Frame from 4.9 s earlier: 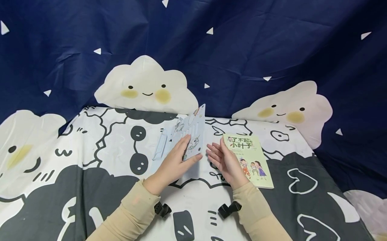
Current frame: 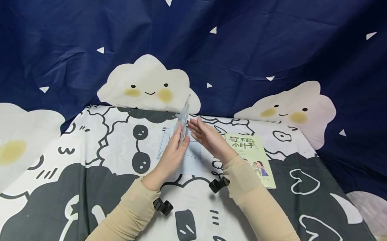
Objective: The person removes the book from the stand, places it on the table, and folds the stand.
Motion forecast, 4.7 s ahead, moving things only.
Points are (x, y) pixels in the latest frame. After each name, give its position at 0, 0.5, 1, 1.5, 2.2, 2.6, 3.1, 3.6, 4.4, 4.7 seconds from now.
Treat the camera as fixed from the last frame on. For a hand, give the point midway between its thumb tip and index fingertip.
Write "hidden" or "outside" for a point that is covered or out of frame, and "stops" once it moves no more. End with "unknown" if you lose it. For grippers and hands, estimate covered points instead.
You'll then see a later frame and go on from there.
light blue folding book stand: (183, 139) (184, 138) (186, 139) (187, 142) (184, 147) stops
left hand: (189, 130) (199, 139) (205, 149) (205, 153) (191, 141) (177, 133) (167, 133) (168, 138) (171, 142) (173, 147)
right hand: (198, 119) (202, 120) (212, 130) (214, 141) (213, 150) (212, 153) (215, 152) (218, 147) (217, 148) unknown

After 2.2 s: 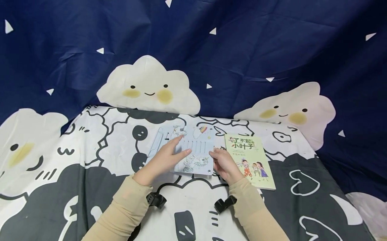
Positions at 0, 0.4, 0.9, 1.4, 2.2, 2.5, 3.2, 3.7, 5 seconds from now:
left hand: (190, 142) (177, 134) (166, 134) (167, 139) (170, 143) (173, 147) (174, 148) (176, 159) (180, 158)

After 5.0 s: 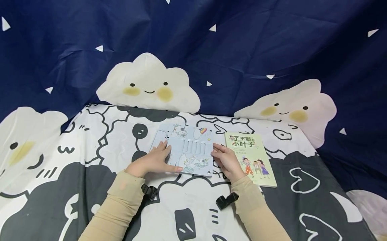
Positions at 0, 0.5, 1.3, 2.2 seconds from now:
left hand: (180, 157) (184, 142) (192, 133) (192, 129)

